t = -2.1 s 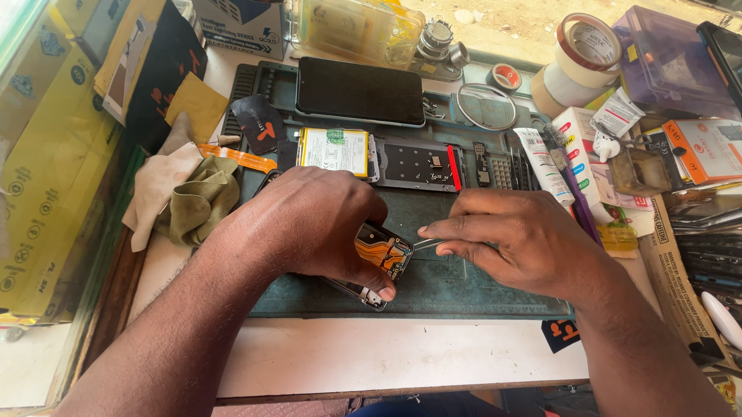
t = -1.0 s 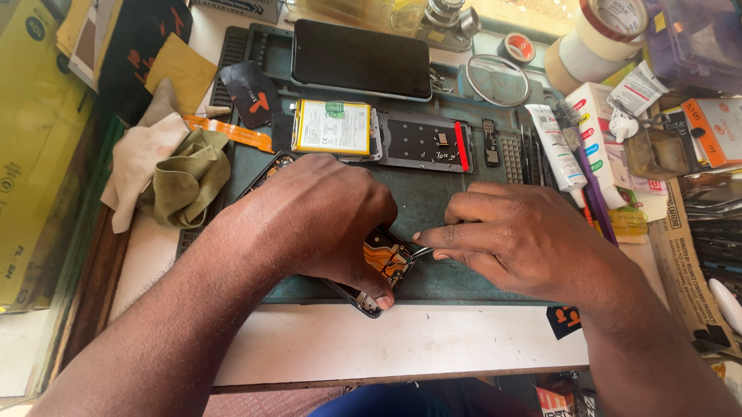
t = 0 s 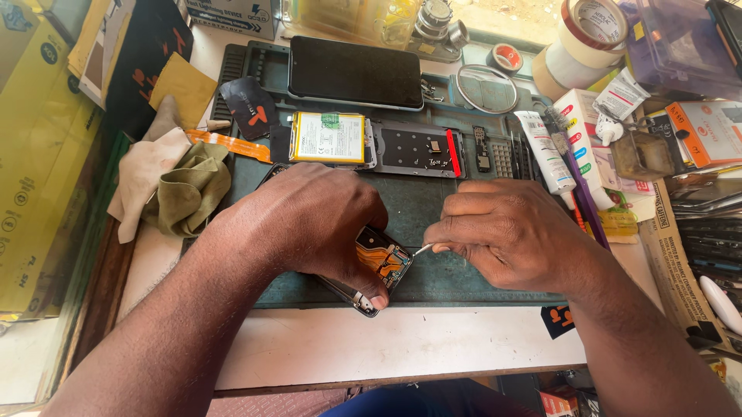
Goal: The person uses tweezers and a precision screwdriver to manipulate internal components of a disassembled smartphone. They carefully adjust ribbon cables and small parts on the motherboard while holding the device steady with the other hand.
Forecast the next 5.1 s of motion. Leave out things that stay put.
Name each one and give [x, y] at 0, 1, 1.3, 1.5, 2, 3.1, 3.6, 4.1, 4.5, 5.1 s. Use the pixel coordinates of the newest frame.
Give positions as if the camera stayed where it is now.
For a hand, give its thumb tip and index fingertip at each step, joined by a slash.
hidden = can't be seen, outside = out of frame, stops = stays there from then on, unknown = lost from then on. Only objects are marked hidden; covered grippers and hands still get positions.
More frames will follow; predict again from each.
opened smartphone with orange ribbon cable: [342, 246] [342, 225] [340, 218] [340, 219] [349, 208] [345, 205] [345, 210] stops
silver metal tweezers: [475, 242] [500, 228] [499, 258] [498, 262] [491, 214] [496, 169] [494, 173] [490, 179] [488, 179] [486, 190]
left hand: [379, 311]/[359, 252] [382, 269]/[364, 216] [381, 259]/[362, 207] [381, 260]/[362, 208] [399, 228]/[373, 195] [408, 207]/[377, 189] [404, 213]/[373, 198] [401, 219]/[375, 205] stops
right hand: [452, 246]/[434, 241] [453, 227]/[437, 209] [454, 276]/[434, 268] [452, 277]/[446, 273] [454, 199]/[429, 165] [449, 194]/[437, 183] [444, 204]/[434, 196] [444, 209]/[434, 203] [440, 211]/[432, 204] [435, 214]/[430, 204]

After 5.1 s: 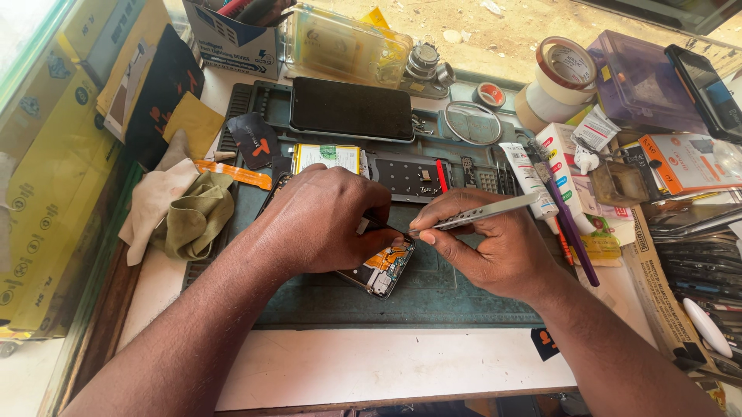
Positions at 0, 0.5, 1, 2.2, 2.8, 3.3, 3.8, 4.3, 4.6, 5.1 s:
silver metal tweezers: [475, 214] [476, 213] [476, 220] [512, 225] [482, 227] [470, 213] [462, 211] [454, 223] stops
left hand: [393, 244]/[366, 230] [394, 256]/[374, 231] [400, 258]/[375, 233] [391, 247]/[384, 214] [380, 254]/[369, 210] [371, 277]/[373, 216] [363, 292]/[376, 219] stops
right hand: [427, 238]/[423, 228] [429, 239]/[421, 227] [423, 242]/[416, 226] [450, 235]/[450, 227] [432, 250]/[430, 235] [435, 237]/[433, 225] [425, 240]/[426, 236] [421, 259]/[423, 250] [422, 246]/[423, 242] [421, 251]/[426, 245]

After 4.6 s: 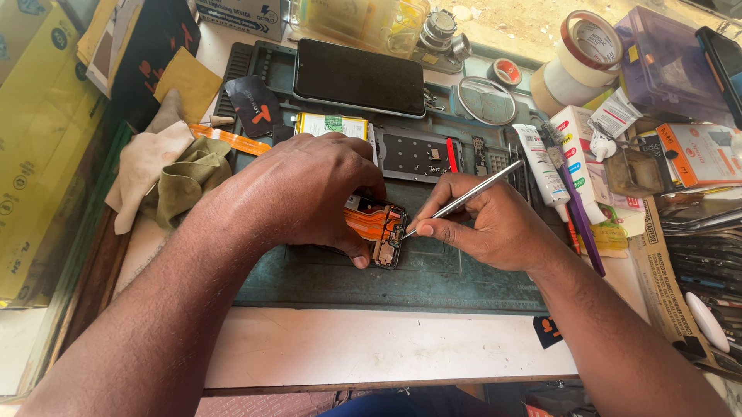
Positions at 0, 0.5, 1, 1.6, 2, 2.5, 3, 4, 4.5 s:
silver metal tweezers: [463, 200] [462, 204] [464, 202] [465, 205] [468, 198] [467, 203] [470, 210] [492, 209] [469, 223]
right hand: [425, 229]/[425, 225] [423, 234]/[429, 229] [424, 234]/[428, 225] [424, 237]/[433, 230] [429, 231]/[436, 225] [426, 236]/[432, 228] [426, 236]/[435, 229] [443, 240]/[450, 226] [433, 274]/[430, 263]

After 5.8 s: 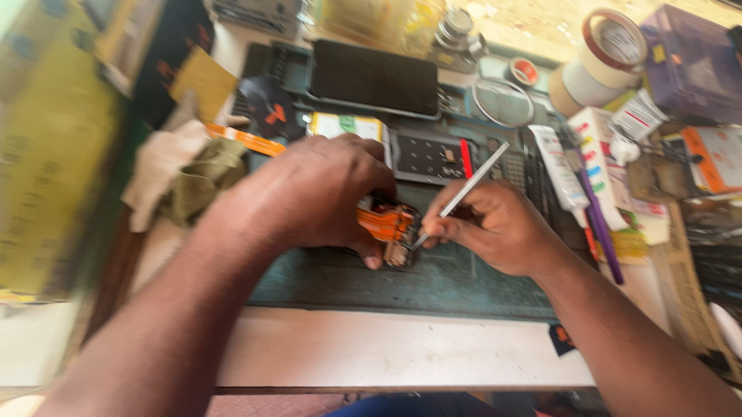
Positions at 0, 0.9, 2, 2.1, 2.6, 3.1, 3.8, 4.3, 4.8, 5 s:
opened smartphone with orange ribbon cable: [349, 218] [351, 216] [355, 216] [355, 216] [359, 216] [359, 215] [361, 214] [369, 212] [390, 219] [383, 221]
silver metal tweezers: [463, 193] [456, 204] [474, 226] [475, 226] [487, 266] [472, 289] [464, 294] [455, 287] [502, 274] [499, 276]
left hand: [370, 269]/[386, 201] [372, 271]/[390, 199] [371, 270]/[396, 198] [372, 269]/[395, 198] [375, 268]/[398, 196] [376, 266]/[395, 194] [341, 243]/[380, 188] [344, 241]/[378, 192] [379, 245]/[402, 190] [364, 217]/[386, 175]
right hand: [436, 227]/[431, 226] [430, 241]/[427, 238] [434, 262]/[438, 252] [435, 263]/[438, 252] [428, 284]/[433, 267] [412, 287]/[421, 277] [403, 282]/[413, 275] [393, 274]/[407, 268] [438, 272]/[454, 262] [437, 274]/[453, 264]

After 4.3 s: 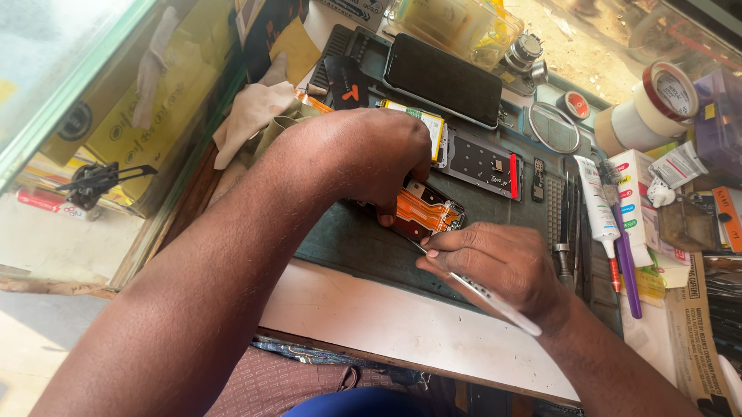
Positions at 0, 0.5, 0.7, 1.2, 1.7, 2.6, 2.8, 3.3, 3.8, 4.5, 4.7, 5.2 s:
opened smartphone with orange ribbon cable: [406, 206] [423, 216] [418, 216] [419, 211] [421, 211] [423, 208] [422, 208] [422, 215] [419, 219] [437, 219] [438, 218] [461, 196]
silver metal tweezers: [479, 290] [524, 286] [520, 288] [517, 291] [501, 286] [507, 272] [504, 271] [549, 249] [516, 240] [517, 243] [509, 245] [527, 252]
left hand: [378, 228]/[416, 189] [410, 238]/[438, 192] [401, 209]/[429, 174] [357, 166]/[374, 141] [361, 185]/[377, 134] [368, 191]/[386, 135] [367, 190]/[384, 137] [365, 191]/[370, 148] [362, 215]/[371, 157] [399, 209]/[397, 175] [401, 204]/[406, 172] [436, 188]/[435, 163]
right hand: [420, 268]/[436, 264] [461, 275]/[480, 267] [459, 276]/[478, 269] [455, 273]/[474, 269] [442, 269]/[457, 264] [443, 260]/[456, 251] [442, 264]/[454, 250] [490, 227]/[489, 211] [472, 231]/[484, 208] [466, 237]/[479, 221] [455, 248]/[477, 223] [482, 226]/[503, 215]

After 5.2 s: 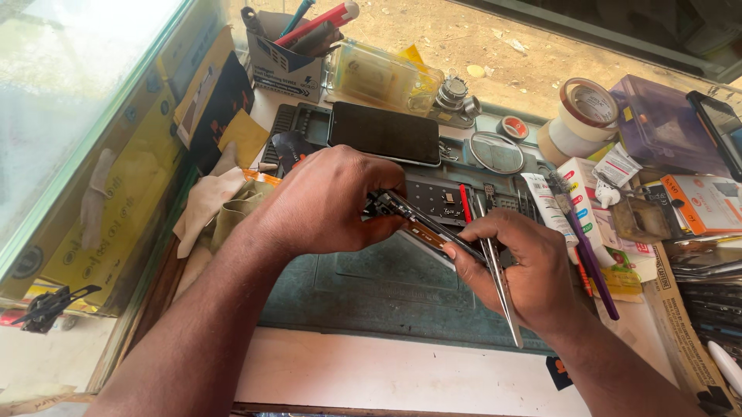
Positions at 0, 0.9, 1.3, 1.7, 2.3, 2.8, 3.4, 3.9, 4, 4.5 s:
opened smartphone with orange ribbon cable: [424, 229] [423, 232] [415, 227] [408, 209] [404, 208] [405, 209] [402, 213] stops
silver metal tweezers: [497, 271] [497, 261] [510, 247] [534, 231] [522, 230] [526, 229] [526, 231] [527, 232] [526, 231] [519, 232]
left hand: [398, 227]/[392, 204] [398, 224]/[400, 194] [390, 216]/[384, 185] [372, 197]/[369, 161] [369, 198]/[365, 163] stops
right hand: [451, 253]/[468, 239] [444, 253]/[466, 232] [463, 239]/[458, 212] [496, 212]/[477, 190] [479, 208]/[468, 197] [482, 209]/[469, 200] [481, 210]/[467, 202] [481, 210]/[466, 203] [482, 211]/[466, 201] [475, 219]/[460, 204]

